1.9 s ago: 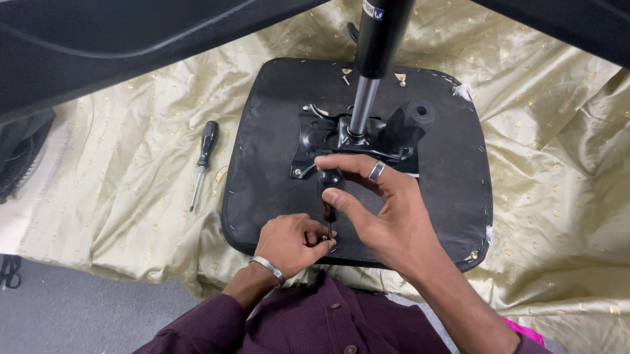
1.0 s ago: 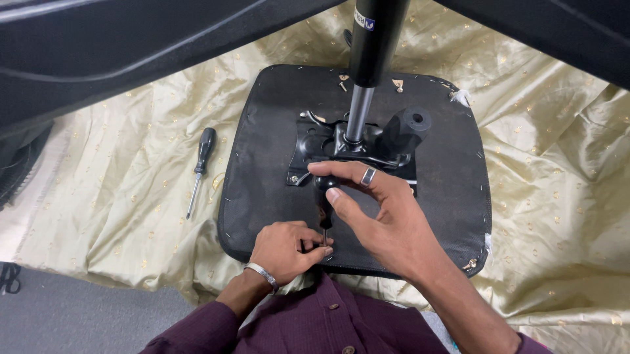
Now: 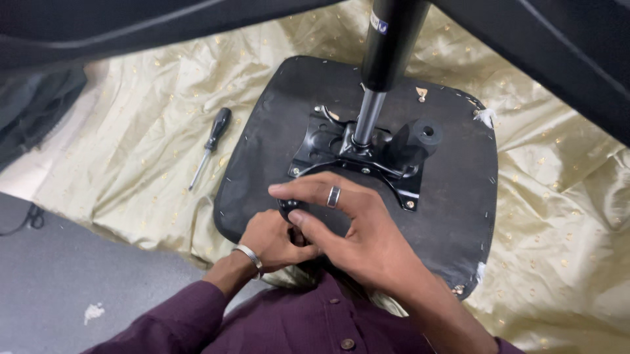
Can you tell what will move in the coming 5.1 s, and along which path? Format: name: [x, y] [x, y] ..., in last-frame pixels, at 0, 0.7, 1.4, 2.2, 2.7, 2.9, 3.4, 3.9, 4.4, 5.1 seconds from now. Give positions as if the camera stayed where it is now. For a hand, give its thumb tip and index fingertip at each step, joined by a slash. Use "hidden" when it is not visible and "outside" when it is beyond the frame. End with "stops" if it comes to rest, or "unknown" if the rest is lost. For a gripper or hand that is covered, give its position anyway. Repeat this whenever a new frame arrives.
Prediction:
black-handled screwdriver: [294, 222] [266, 242] [239, 259] [274, 234] [265, 239] [268, 236] [270, 230] [268, 226] [263, 228] [278, 245]
small metal screw: [276, 263] [278, 267] [253, 278] [266, 259] [262, 260] [263, 260] [263, 259] [263, 257] [259, 258] [244, 274]
left hand: [319, 249]/[297, 240] [293, 262]/[286, 253] [271, 273]/[271, 259] [280, 259]/[282, 249] [279, 258]/[280, 251] [277, 257]/[280, 250] [276, 255]/[281, 248] [276, 253]/[280, 247] [273, 252]/[278, 247] [268, 240]/[281, 237]
right hand: [298, 222]/[280, 195] [270, 239]/[265, 207] [248, 256]/[243, 214] [282, 230]/[292, 197] [276, 230]/[283, 201] [280, 228]/[290, 199] [280, 216]/[289, 188] [277, 211]/[284, 182] [273, 217]/[280, 181] [286, 241]/[302, 212]

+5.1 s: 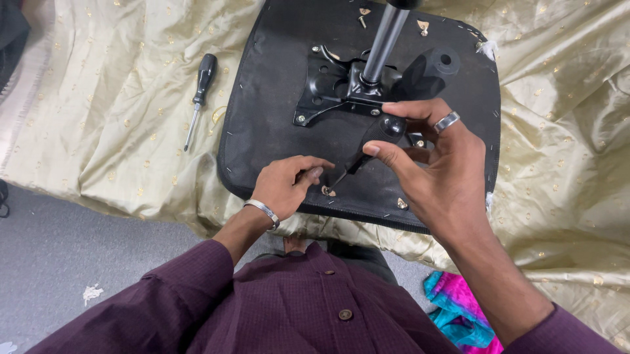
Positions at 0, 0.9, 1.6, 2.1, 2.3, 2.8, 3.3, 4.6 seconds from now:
black-handled screwdriver: [362, 155] [363, 155] [363, 155] [362, 157] [359, 152] [362, 149] [376, 164] [371, 171]
small metal screw: [328, 190] [333, 192] [333, 189] [336, 191] [335, 190] [340, 185] [350, 194] [347, 200]
left hand: [318, 171]/[329, 167] [328, 191]/[333, 186] [316, 181]/[328, 172] [334, 200]/[330, 187] [340, 196]/[331, 187] [342, 192]/[331, 186] [344, 195]/[337, 190] [342, 201]/[335, 196]
right hand: [373, 150]/[388, 117] [364, 138]/[371, 103] [366, 141]/[375, 104] [354, 146]/[364, 109] [371, 144]/[362, 100] [371, 144]/[359, 104] [384, 161]/[374, 117] [363, 159]/[373, 128]

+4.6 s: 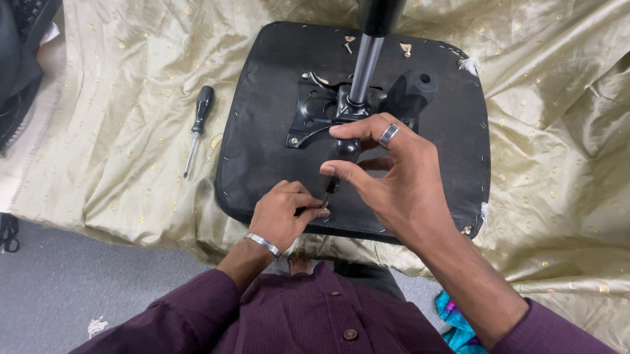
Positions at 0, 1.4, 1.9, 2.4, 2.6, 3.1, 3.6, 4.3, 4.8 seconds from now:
black-handled screwdriver: [336, 177] outside outside outside outside outside outside [602, 81] [588, 83]
black office chair: [355, 104] [355, 104] [388, 112] [379, 99] [379, 100] [380, 92] [386, 90] [373, 78] [373, 85]
left hand: [324, 212]/[319, 207] [622, 152]/[595, 139] [621, 9]/[557, 14] outside outside outside outside outside [442, 16]/[431, 19]
right hand: [328, 166]/[334, 137] outside outside outside outside outside outside outside [626, 73]/outside

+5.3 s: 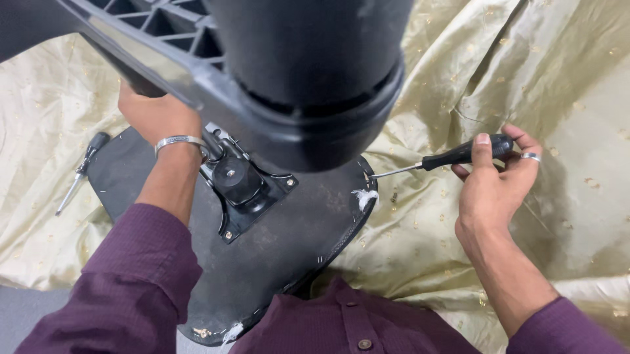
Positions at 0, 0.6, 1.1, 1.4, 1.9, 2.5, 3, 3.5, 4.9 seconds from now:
black-handled screwdriver: [443, 159] [452, 194] [415, 204] [437, 218] [406, 187] [439, 196] [406, 180] [401, 181] [420, 123]
small metal screw: [394, 198] [394, 198] [398, 213] [403, 190] [384, 184] [400, 176] [385, 180] [383, 179] [390, 173]
left hand: [172, 65]/[158, 64] [177, 86]/[154, 72] [339, 174]/[338, 153] [373, 200]/[372, 179] [384, 205]/[378, 185] [391, 213]/[388, 195] [393, 230]/[391, 204] [380, 201]/[377, 182] [384, 191]/[382, 184]
right hand: [482, 141]/[508, 133] [423, 150]/[429, 157] [400, 209]/[414, 206] [406, 197]/[418, 201] [385, 194]/[397, 190] [405, 182]/[406, 180] [389, 190]/[406, 186] [385, 193]/[401, 192] [437, 105]/[431, 67]

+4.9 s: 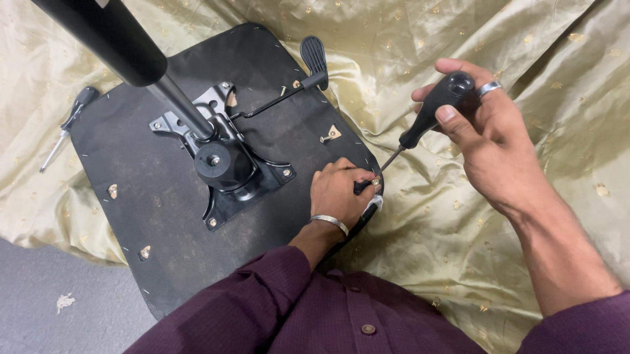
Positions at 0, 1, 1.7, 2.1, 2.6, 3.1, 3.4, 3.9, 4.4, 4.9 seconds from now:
black-handled screwdriver: [418, 128] [403, 136] [403, 138] [405, 139] [391, 143] [385, 147] [385, 148] [384, 148] [388, 147] [393, 146]
right hand: [440, 111]/[442, 66] [420, 125]/[412, 71] [420, 130]/[406, 88] [422, 129]/[408, 88] [406, 141]/[387, 82] [397, 140]/[381, 98] [403, 134]/[382, 92] [400, 133]/[378, 95] [408, 132]/[388, 92] [411, 129]/[394, 90]

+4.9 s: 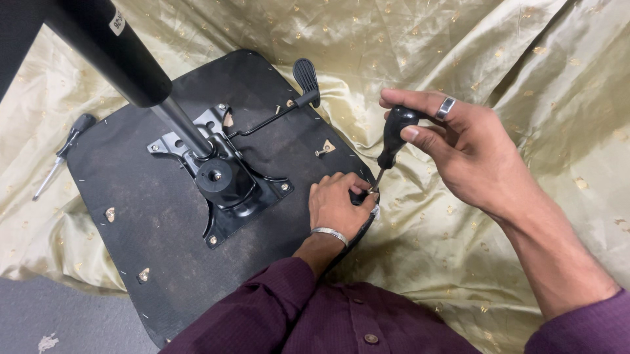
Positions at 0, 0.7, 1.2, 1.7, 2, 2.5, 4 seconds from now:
black-handled screwdriver: [389, 152] [391, 156] [395, 165] [398, 163] [388, 166] [395, 164] [392, 156]
left hand: [373, 196]/[365, 192] [374, 198]/[365, 194] [375, 200]/[371, 195] [383, 198]/[372, 190] [378, 197]/[374, 190] [381, 198]/[372, 190] [383, 196]/[377, 186]
right hand: [405, 135]/[386, 98] [411, 140]/[394, 105] [410, 162]/[403, 129] [403, 156]/[411, 123] [398, 167]/[398, 131] [403, 164]/[407, 117] [398, 144]/[401, 103]

